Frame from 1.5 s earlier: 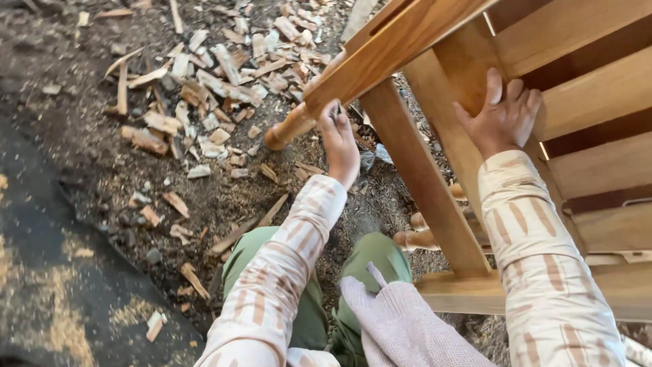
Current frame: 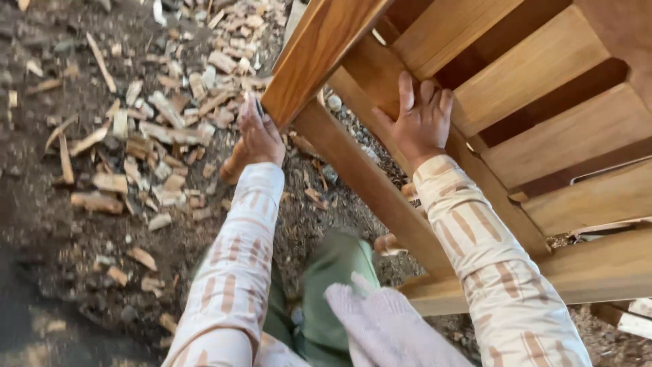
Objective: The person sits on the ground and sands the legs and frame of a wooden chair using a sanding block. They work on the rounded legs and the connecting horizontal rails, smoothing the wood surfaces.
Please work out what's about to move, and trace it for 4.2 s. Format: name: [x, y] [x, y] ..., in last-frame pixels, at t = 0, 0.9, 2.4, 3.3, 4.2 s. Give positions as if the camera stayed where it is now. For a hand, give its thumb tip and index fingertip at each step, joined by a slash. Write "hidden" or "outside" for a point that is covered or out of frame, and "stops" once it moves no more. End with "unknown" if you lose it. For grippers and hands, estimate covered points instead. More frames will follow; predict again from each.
dark gray sandpaper block: [259, 106] [304, 95] [229, 148] [235, 151] [228, 147]
left hand: [265, 117]/[250, 96] [308, 101]/[298, 76] [232, 141]/[238, 145] [238, 138]/[242, 147] [222, 153]/[241, 137]
right hand: [374, 108]/[406, 76] [381, 111]/[408, 78] [405, 112]/[439, 91] [391, 112]/[415, 79] [401, 114]/[434, 89]

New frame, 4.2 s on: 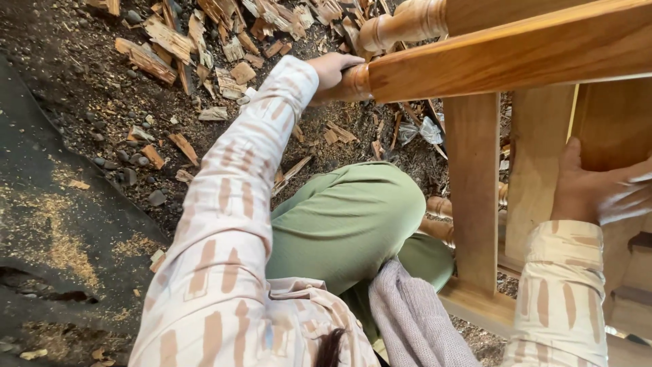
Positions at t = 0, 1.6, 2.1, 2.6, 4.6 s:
dark gray sandpaper block: [346, 69] hidden hidden [315, 72] hidden
left hand: [338, 75]/[365, 62] [309, 102]/[329, 61] [322, 115]/[338, 66] [336, 88]/[354, 55] [315, 110]/[337, 67]
right hand: [572, 143]/outside [576, 137]/outside [579, 135]/[648, 156] [578, 134]/[647, 158] [579, 131]/[630, 160]

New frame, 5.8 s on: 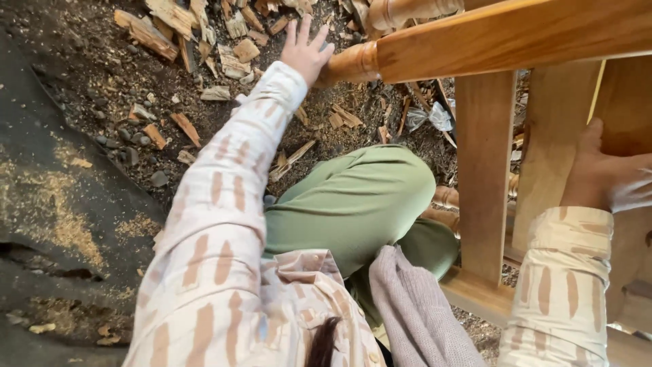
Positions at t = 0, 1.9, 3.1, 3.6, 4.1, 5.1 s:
left hand: [301, 64]/[331, 48] [294, 72]/[322, 43] [343, 40]/[345, 52] [353, 32]/[347, 50] [334, 35]/[328, 45] [343, 29]/[341, 31]

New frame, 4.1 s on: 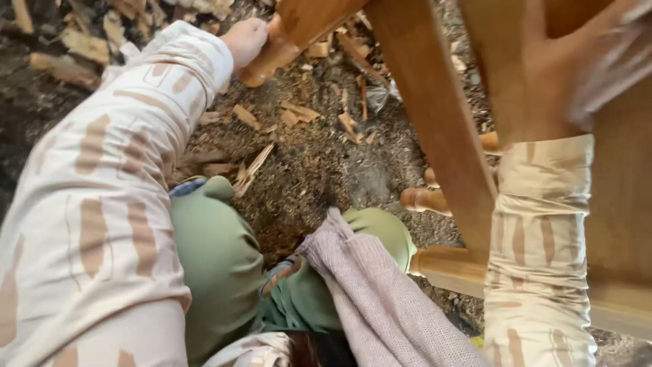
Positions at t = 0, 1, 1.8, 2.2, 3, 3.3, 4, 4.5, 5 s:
dark gray sandpaper block: hidden hidden [281, 69] [279, 68] [293, 63] [293, 60] [293, 52] hidden hidden
left hand: [265, 30]/[262, 42] [268, 18]/[270, 24] [252, 18]/[258, 13] [260, 24]/[274, 17] [264, 24]/[276, 15] outside/[301, 7] outside/[298, 17] outside/[287, 15] outside/[291, 11]
right hand: [527, 3]/outside [277, 72]/[281, 45] [264, 88]/[277, 47] [264, 83]/[287, 48] [277, 75]/[300, 40] [285, 65]/[293, 55] [296, 38]/[294, 22] [298, 52]/[303, 31] [322, 30]/[309, 20]

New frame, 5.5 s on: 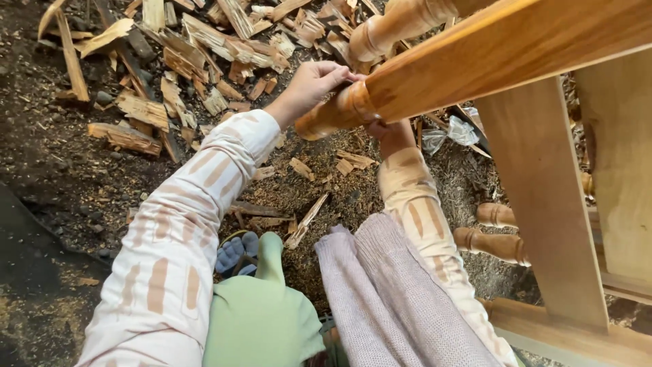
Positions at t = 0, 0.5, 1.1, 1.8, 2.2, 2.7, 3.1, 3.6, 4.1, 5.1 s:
dark gray sandpaper block: hidden hidden hidden [371, 130] [360, 139] [358, 139] [361, 137] [363, 135] [343, 142] [364, 131]
left hand: [348, 73]/[355, 84] [339, 74]/[361, 83] [341, 79]/[358, 82] [368, 54]/[394, 92] [359, 87]/[373, 90] [357, 102]/[364, 88] [359, 117]/[360, 87] [344, 95]/[349, 107] [345, 118]/[346, 89] [368, 136]/[347, 100]
right hand: [362, 121]/[363, 89] [369, 134]/[370, 113] [359, 117]/[356, 104] [365, 112]/[372, 136] [375, 129]/[369, 120] [376, 125]/[365, 119] [373, 126]/[367, 115] [368, 120]/[362, 120] [346, 127]/[341, 118] [378, 123]/[370, 119]

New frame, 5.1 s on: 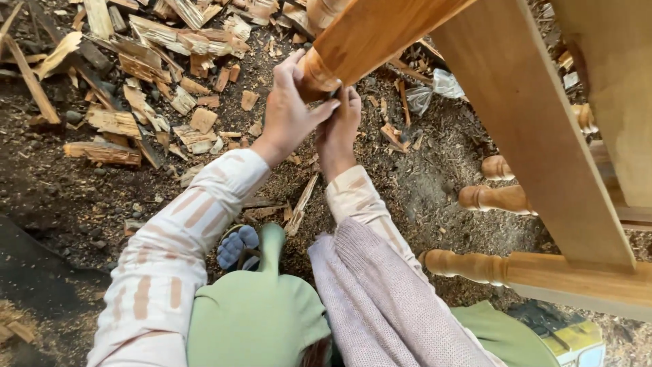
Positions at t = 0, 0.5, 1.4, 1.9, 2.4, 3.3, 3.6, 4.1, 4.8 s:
dark gray sandpaper block: [330, 98] [326, 97] [294, 83] [295, 85] [311, 94] [328, 99] [306, 98] [294, 83] [296, 81]
left hand: [333, 102]/[302, 68] [341, 99]/[311, 46] [295, 53]/[293, 54] [302, 53]/[299, 57] [322, 92]/[304, 87] [328, 98]/[318, 55] [307, 92]/[316, 49] [305, 43]/[299, 50] [301, 88]/[303, 56]
right hand: [344, 87]/[336, 85] [343, 83]/[338, 86] [298, 77]/[341, 55] [300, 79]/[340, 69] [331, 95]/[332, 83] [337, 97]/[337, 98] [324, 96]/[336, 87] [299, 74]/[339, 58] [305, 94]/[334, 62]

